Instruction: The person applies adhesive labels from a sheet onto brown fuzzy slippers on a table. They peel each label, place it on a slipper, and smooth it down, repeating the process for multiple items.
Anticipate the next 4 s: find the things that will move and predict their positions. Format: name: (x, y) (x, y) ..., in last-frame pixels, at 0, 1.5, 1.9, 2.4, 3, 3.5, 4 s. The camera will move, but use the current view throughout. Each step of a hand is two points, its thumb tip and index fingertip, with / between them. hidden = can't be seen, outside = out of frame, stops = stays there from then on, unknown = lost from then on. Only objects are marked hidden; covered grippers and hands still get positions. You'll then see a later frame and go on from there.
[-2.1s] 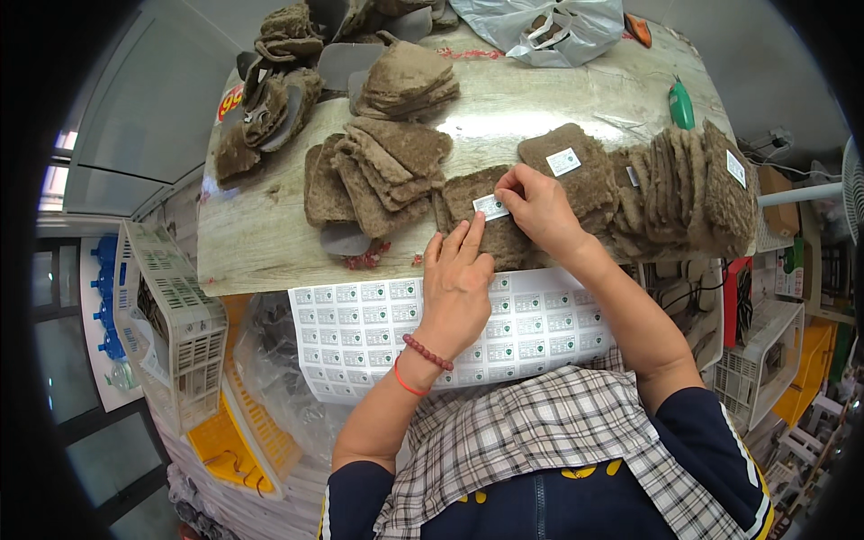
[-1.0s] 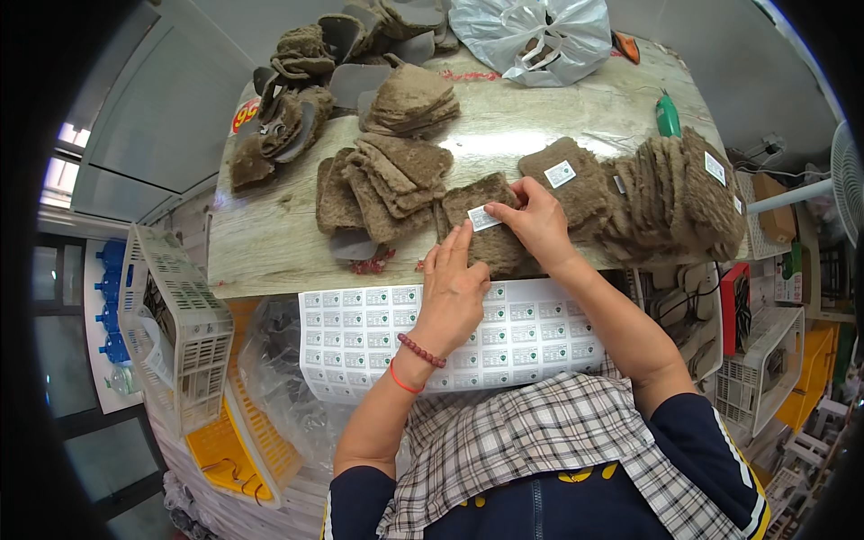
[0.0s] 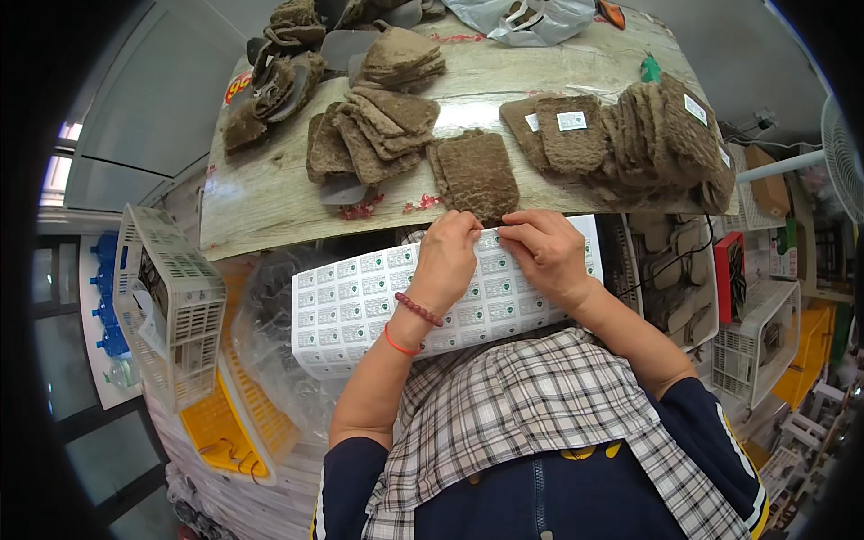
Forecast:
brown fuzzy slipper piece: (478, 175) (478, 175) (478, 175) (478, 175) (557, 123) (576, 128) (576, 128)
small white adhesive label: (487, 239) (481, 172) (480, 173) (483, 173) (557, 118) (577, 114) (577, 114)
right hand: (508, 239)/(507, 229) (495, 161)/(499, 160) (492, 163)/(499, 160) (489, 165)/(507, 133) (560, 109)/(577, 105) (503, 236)/(500, 224) (499, 240)/(502, 237)

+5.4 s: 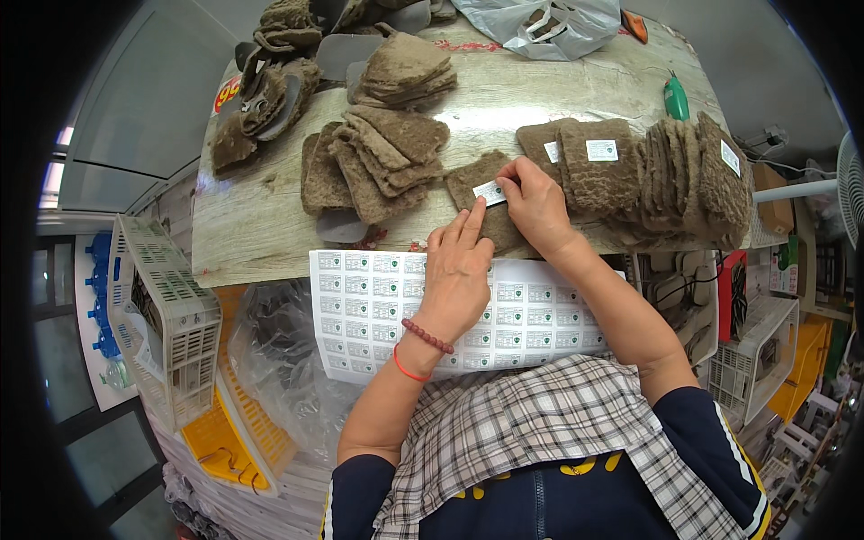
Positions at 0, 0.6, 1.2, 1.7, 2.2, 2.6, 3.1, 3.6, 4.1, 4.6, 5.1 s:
white label sheet: (462, 315) (462, 315) (462, 315) (469, 325) (466, 328) (460, 328) (468, 330) (458, 335) (463, 333) (466, 333) (485, 318)
brown fuzzy slipper piece: (489, 200) (489, 200) (487, 197) (580, 158) stops
stack of brown fuzzy slipper pieces: (389, 161) (389, 161) (389, 161) (389, 161) (385, 153) (414, 131) (442, 204) (452, 196) stops
small white adhesive label: (490, 193) (487, 195) (487, 192) (582, 143) stops
small white adhesive label: hidden hidden hidden hidden hidden hidden hidden hidden (453, 309) (468, 325) (437, 215)
left hand: (483, 259)/(480, 259) (480, 261)/(481, 259) (482, 257)/(482, 254) (481, 274)/(478, 276) (483, 285)/(482, 282) (476, 288)/(477, 282) (485, 296)/(482, 297) (449, 307)/(447, 305) (446, 306)/(449, 289) (436, 310)/(434, 306) (450, 286)/(450, 286)
right hand: (500, 180)/(507, 178) (498, 185)/(501, 164) (498, 167)/(510, 157) (598, 110)/(613, 97) (343, 179)/(378, 90) (424, 143)/(424, 109) (488, 204)/(471, 203) (496, 209)/(489, 201) (483, 307)/(477, 302) (491, 309)/(493, 304) (443, 194)/(446, 193)

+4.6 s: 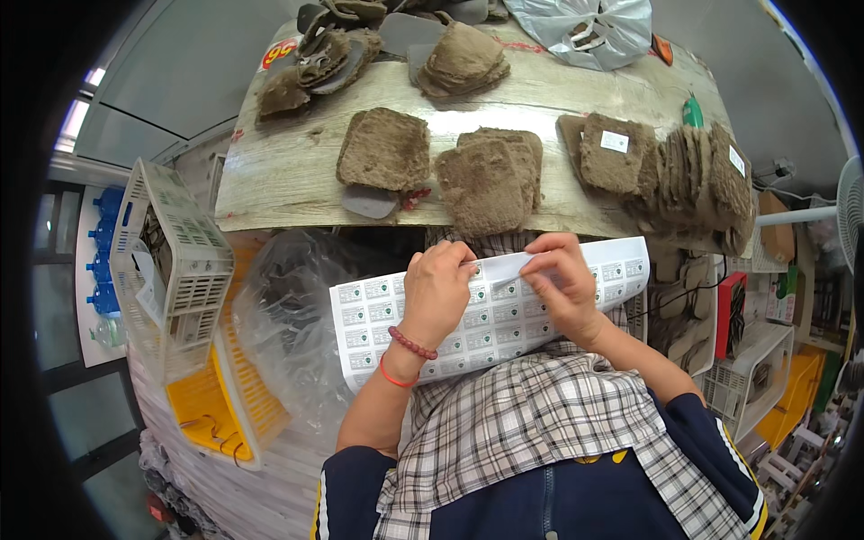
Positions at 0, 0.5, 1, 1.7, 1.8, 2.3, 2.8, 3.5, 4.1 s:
white label sheet: (486, 309) (507, 296) stops
brown fuzzy slipper piece: (483, 186) (483, 186) (483, 186) (483, 186) (483, 186) (482, 187) (504, 176) (529, 223) (515, 228)
small white adhesive label: (505, 281) (483, 183) (483, 179) (480, 180) (479, 180) (479, 179) (498, 173) (537, 225) (521, 225)
left hand: (471, 270)/(469, 266) (489, 246)/(489, 246) (489, 245)/(488, 248) (487, 245)/(492, 245) (488, 245)/(492, 245) (491, 242)/(494, 240) (493, 247)/(492, 247) (513, 210)/(531, 202) (489, 202)/(516, 206)
right hand: (527, 269)/(530, 262) (491, 164)/(493, 165) (491, 165)/(495, 165) (490, 173)/(494, 167) (489, 174)/(492, 162) (490, 170)/(515, 148) (514, 160)/(527, 165) (559, 208)/(575, 177) (533, 223)/(542, 210)

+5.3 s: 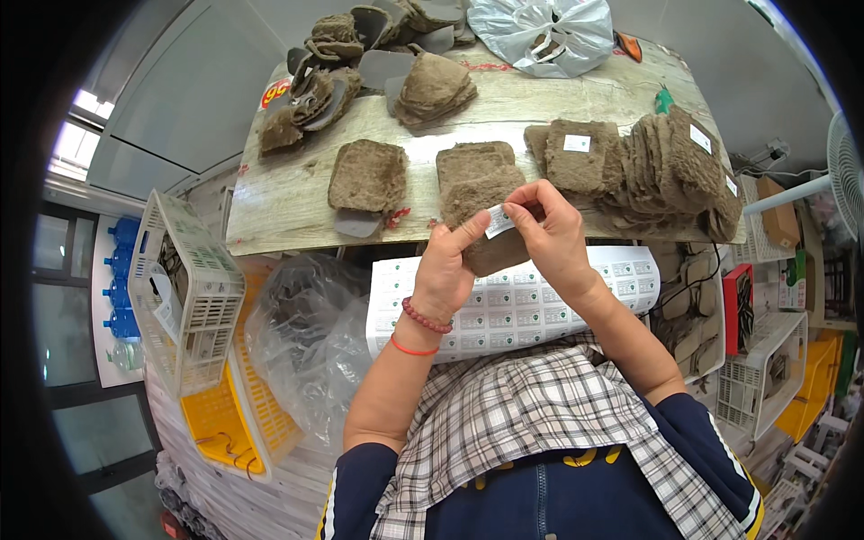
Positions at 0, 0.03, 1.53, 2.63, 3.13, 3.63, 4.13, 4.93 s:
brown fuzzy slipper piece: (487, 223) (488, 222) (567, 169) (585, 166) stops
small white adhesive label: (498, 220) (497, 220) (571, 161) (591, 162) stops
small white adhesive label: hidden hidden hidden (491, 271) (495, 286) (479, 190) stops
left hand: (477, 210)/(493, 205) (482, 213)/(495, 207) (448, 233)/(446, 223) (470, 272)/(471, 265) (470, 265)/(469, 262) (472, 245)/(473, 249) stops
right hand: (508, 208)/(514, 206) (508, 208)/(515, 206) (576, 154)/(579, 148) (514, 273)/(512, 264) (518, 273)/(516, 269) (492, 178)/(494, 180) (494, 174)/(498, 174) (489, 182)/(498, 159)

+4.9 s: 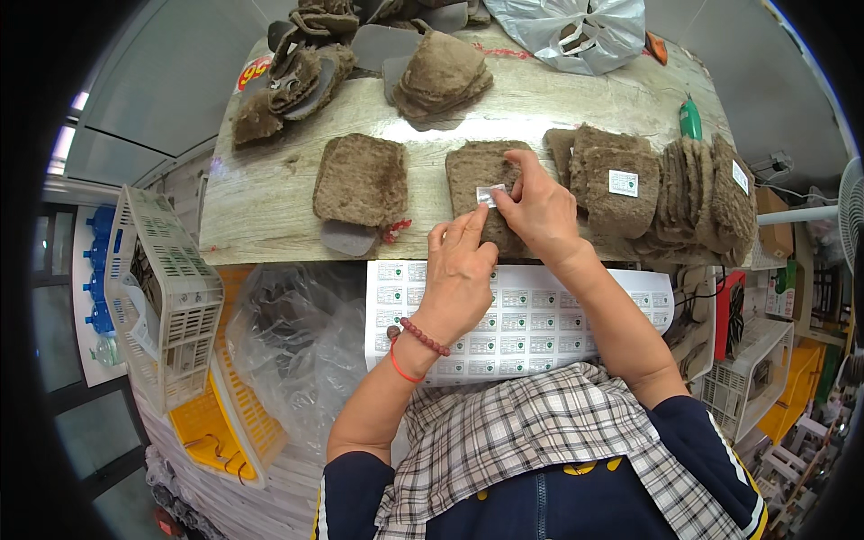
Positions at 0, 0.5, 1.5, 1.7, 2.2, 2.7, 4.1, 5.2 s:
white label sheet: (516, 320) (516, 320) (521, 334) (521, 335) (516, 333) (526, 313) (526, 313) (532, 328)
brown fuzzy slipper piece: (487, 198) (489, 198) (624, 183) (624, 183) (624, 183) (624, 183) (624, 183) hidden
brown fuzzy slipper piece: hidden hidden (494, 189) (494, 189) (494, 189) (494, 189) (494, 189) (615, 177)
small white adhesive label: (491, 196) (491, 194) (632, 169) (632, 169) (632, 169) (632, 169) (632, 169) hidden
small white adhesive label: hidden hidden (484, 281) (485, 283) (488, 285) (511, 180) (493, 182) (613, 154)
left hand: (485, 262)/(483, 263) (485, 256)/(487, 256) (473, 287)/(484, 266) (474, 288)/(484, 267) (467, 285)/(474, 268) (483, 256)/(481, 256) (484, 250)/(486, 250) (481, 281)/(479, 278)
right hand: (501, 189)/(513, 163) (493, 191)/(524, 162) (509, 293)/(504, 278) (508, 299)/(503, 287) (508, 294)/(511, 291) (526, 173)/(527, 174) (504, 174)/(509, 142) (627, 151)/(647, 130)

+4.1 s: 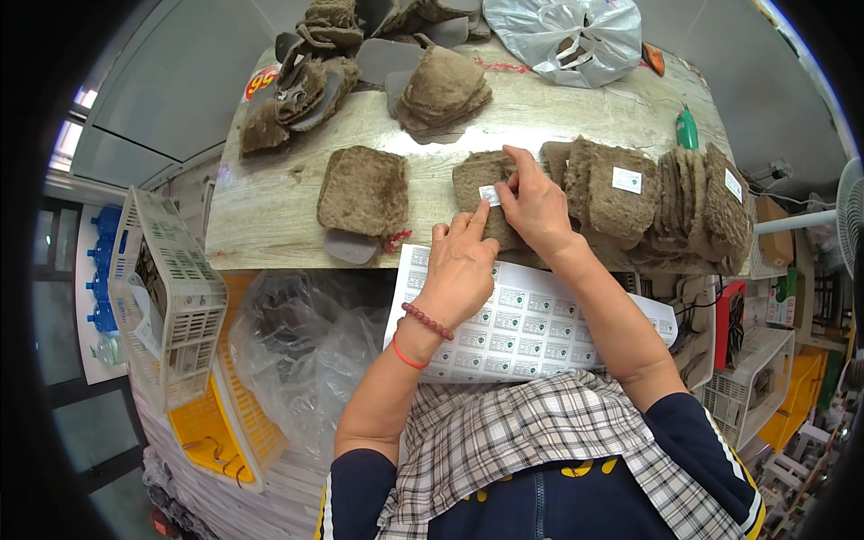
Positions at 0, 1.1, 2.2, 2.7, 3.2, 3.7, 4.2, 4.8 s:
white label sheet: (527, 319) (530, 337) (531, 332) (538, 323) (538, 323) (538, 323) (538, 323) (544, 335)
brown fuzzy slipper piece: (493, 201) (610, 188) (611, 182) (611, 182) (611, 182) (611, 182) (611, 182) hidden
brown fuzzy slipper piece: hidden (496, 201) (496, 201) (496, 201) (496, 201) (496, 201) (497, 201) (619, 178)
small white adhesive label: (493, 194) (608, 166) (610, 166) (610, 166) (610, 166) (610, 166) (610, 166) hidden
small white adhesive label: hidden hidden (504, 292) (495, 192) (495, 195) (494, 197) (492, 196) (618, 159)
left hand: (483, 260)/(484, 260) (480, 290)/(478, 287) (451, 284)/(450, 280) (486, 261)/(487, 259) (486, 260)/(487, 259) (483, 258)/(485, 261) (481, 254)/(484, 255) (472, 282)/(474, 275)
right hand: (503, 186)/(508, 155) (621, 163)/(640, 142) (520, 282)/(522, 278) (505, 181)/(507, 177) (505, 183)/(509, 181) (504, 188)/(507, 171) (500, 186)/(525, 162) (611, 150)/(631, 136)

